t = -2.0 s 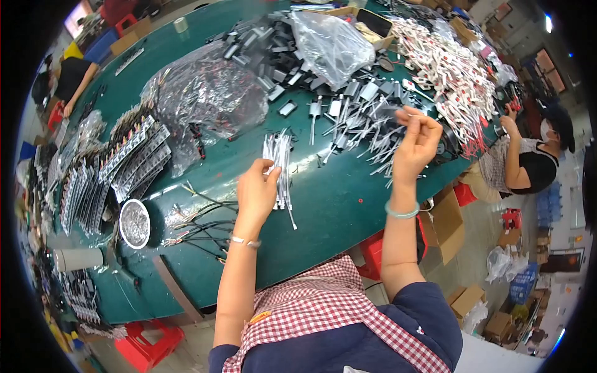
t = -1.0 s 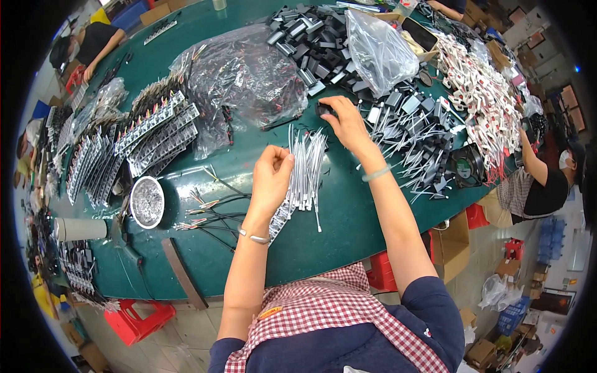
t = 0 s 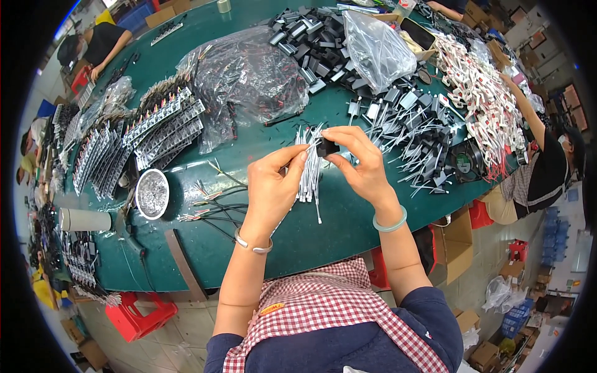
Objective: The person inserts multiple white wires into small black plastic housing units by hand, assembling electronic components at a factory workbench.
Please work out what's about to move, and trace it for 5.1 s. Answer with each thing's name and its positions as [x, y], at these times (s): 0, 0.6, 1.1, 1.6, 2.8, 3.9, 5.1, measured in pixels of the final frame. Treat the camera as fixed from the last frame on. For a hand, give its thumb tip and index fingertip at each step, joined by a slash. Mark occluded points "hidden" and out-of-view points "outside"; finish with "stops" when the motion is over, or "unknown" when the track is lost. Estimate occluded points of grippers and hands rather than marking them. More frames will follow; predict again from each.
black plastic housing: [327, 147] [327, 150] [320, 163] [322, 173] hidden hidden hidden
white wire: [311, 145] [312, 147] [308, 162] [335, 163] hidden hidden hidden
black plastic housing: hidden hidden hidden hidden [334, 77] [339, 161] [332, 174]
white wire: hidden hidden hidden hidden [291, 149] [321, 154] [314, 166]
left hand: [304, 155]/[305, 147] [302, 158]/[306, 150] [308, 165]/[303, 162] [309, 173]/[307, 174] [291, 151]/[288, 151] [315, 160]/[319, 152] [310, 173]/[309, 167]
right hand: [330, 159]/[328, 136] [331, 160]/[329, 139] [331, 169]/[323, 154] [354, 162]/[358, 160] [337, 85]/[333, 79] [337, 172]/[344, 152] [334, 184]/[330, 163]

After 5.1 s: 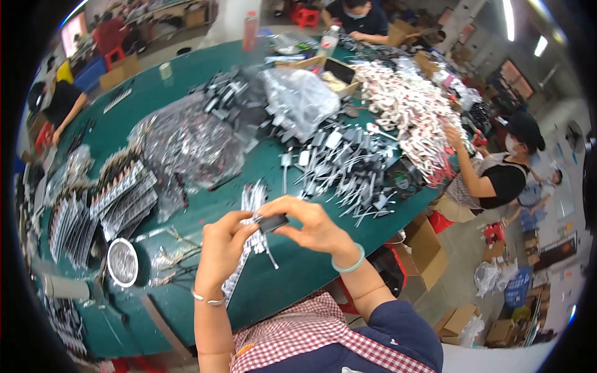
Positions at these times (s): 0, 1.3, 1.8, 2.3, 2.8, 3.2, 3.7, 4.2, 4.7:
black plastic housing: hidden hidden [251, 143] [253, 142] [254, 199] [256, 212] [260, 218] [263, 224] [265, 239]
white wire: hidden hidden [245, 204] [232, 201] [244, 199] [244, 213] [247, 219] [252, 225] [256, 235]
left hand: [254, 225]/[252, 221] [253, 211]/[244, 208] [245, 207]/[243, 213] [231, 208]/[233, 203] [238, 207]/[240, 201] [238, 220]/[237, 214] [245, 226]/[244, 223] [248, 229]/[246, 232] [255, 242]/[253, 242]
right hand: [277, 231]/[268, 214] [370, 141]/[372, 138] [300, 151]/[303, 142] [247, 144]/[250, 141] [265, 206]/[263, 199] [270, 216]/[269, 210] [275, 224]/[273, 217] [277, 231]/[276, 223] [275, 246]/[268, 234]

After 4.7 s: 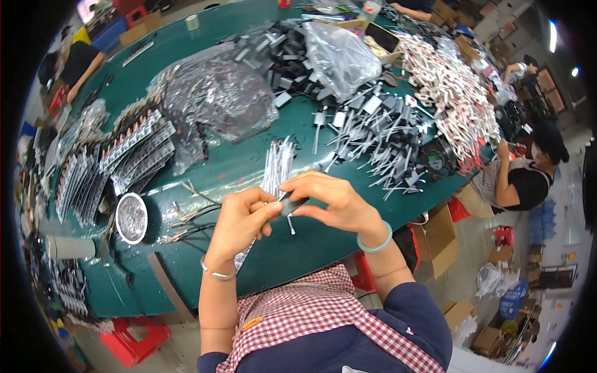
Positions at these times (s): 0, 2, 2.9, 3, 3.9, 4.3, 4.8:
heap of black plastic housings: [278, 60] [275, 56] [277, 61] [277, 61] [289, 87] stops
black plastic housing: hidden hidden hidden hidden [323, 145] [324, 173] [322, 188]
white wire: hidden hidden hidden hidden [288, 182] [295, 175] [303, 185]
left hand: [279, 205]/[276, 204] [276, 187]/[270, 187] [278, 185]/[276, 184] [276, 183]/[275, 183] [269, 170]/[269, 169] [284, 175]/[286, 171] [298, 190]/[302, 181]
right hand: [301, 211]/[296, 197] [258, 38]/[269, 37] [288, 78]/[286, 66] [293, 84]/[290, 73] [321, 147]/[317, 133] [319, 182]/[317, 162] [320, 201]/[312, 176]

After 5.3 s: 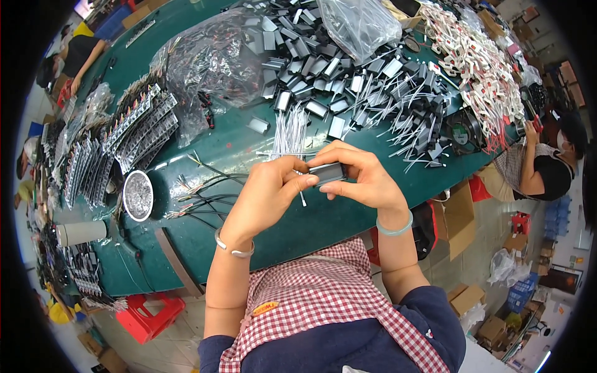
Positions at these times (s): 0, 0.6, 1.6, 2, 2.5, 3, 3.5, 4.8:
black plastic housing: [327, 173] [317, 166] hidden hidden hidden hidden hidden hidden
black plastic housing: [337, 128] [337, 128] [337, 128] [337, 128] [332, 140] [339, 165] [335, 177] [330, 171]
white wire: hidden hidden hidden hidden [304, 144] [324, 163] [322, 174] [340, 160]
left hand: [310, 176]/[305, 170] [317, 179]/[306, 187] [306, 157]/[305, 148] [306, 156]/[303, 154] [292, 150]/[292, 144] [318, 166]/[319, 161] [315, 174]/[315, 170] [319, 172]/[314, 175]
right hand: [325, 189]/[313, 165] [319, 175]/[317, 171] [415, 111]/[417, 104] [351, 126]/[361, 114] [328, 147]/[332, 134] [355, 155]/[335, 152] [340, 167]/[331, 165] [356, 153]/[358, 152]

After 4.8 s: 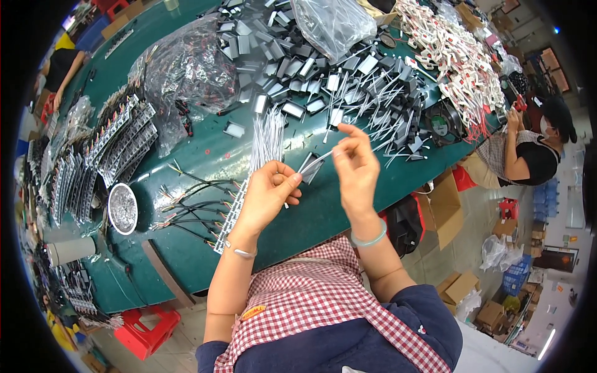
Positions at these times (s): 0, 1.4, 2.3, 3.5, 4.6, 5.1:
black plastic housing: [293, 110] [312, 115] [301, 160] [296, 184] hidden hidden
white wire: hidden [262, 141] [287, 157] [293, 179] hidden hidden
left hand: [299, 173]/[295, 176] [263, 138]/[263, 143] [285, 162]/[281, 161] [294, 180]/[289, 187] [273, 157]/[264, 152] [265, 153]/[256, 155]
right hand: [335, 151]/[337, 150] [314, 128]/[314, 106] [308, 170]/[305, 148] [301, 180]/[300, 174] [366, 164]/[367, 163] [320, 132]/[323, 124]

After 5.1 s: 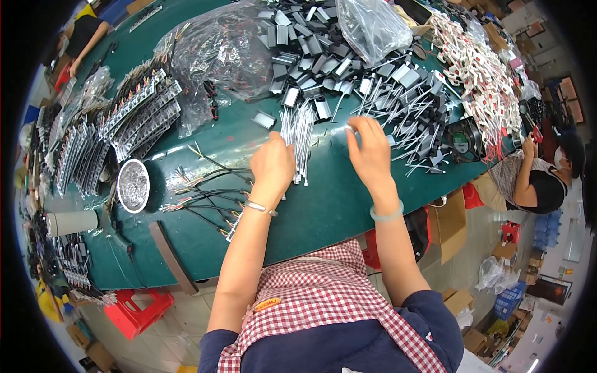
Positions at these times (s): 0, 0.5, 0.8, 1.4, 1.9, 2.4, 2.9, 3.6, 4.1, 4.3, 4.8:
black plastic housing: [323, 109] [325, 116] [332, 126] [341, 157] [339, 168] [346, 167] [333, 159] [385, 142] hidden hidden hidden
white wire: hidden [288, 153] [294, 148] [322, 154] [329, 166] [333, 166] [327, 170] [379, 162] hidden hidden hidden
black plastic housing: hidden hidden hidden hidden hidden hidden hidden hidden [311, 92] [311, 87] [331, 101]
left hand: [289, 146]/[278, 147] [292, 153]/[285, 152] [295, 151]/[299, 130] [318, 161]/[320, 153] [325, 173]/[324, 168] [326, 174]/[324, 171] [328, 173]/[319, 174] [298, 147]/[286, 145] [294, 144]/[285, 145] [290, 146]/[284, 145] [291, 136]/[284, 138]
right hand: [348, 132]/[352, 125] [323, 121]/[331, 110] [333, 135]/[336, 117] [347, 156]/[336, 135] [342, 150]/[346, 145] [342, 150]/[352, 146] [333, 166]/[337, 159] [386, 155]/[389, 152] [335, 129]/[339, 119] [315, 95]/[312, 85] [333, 101]/[334, 94]

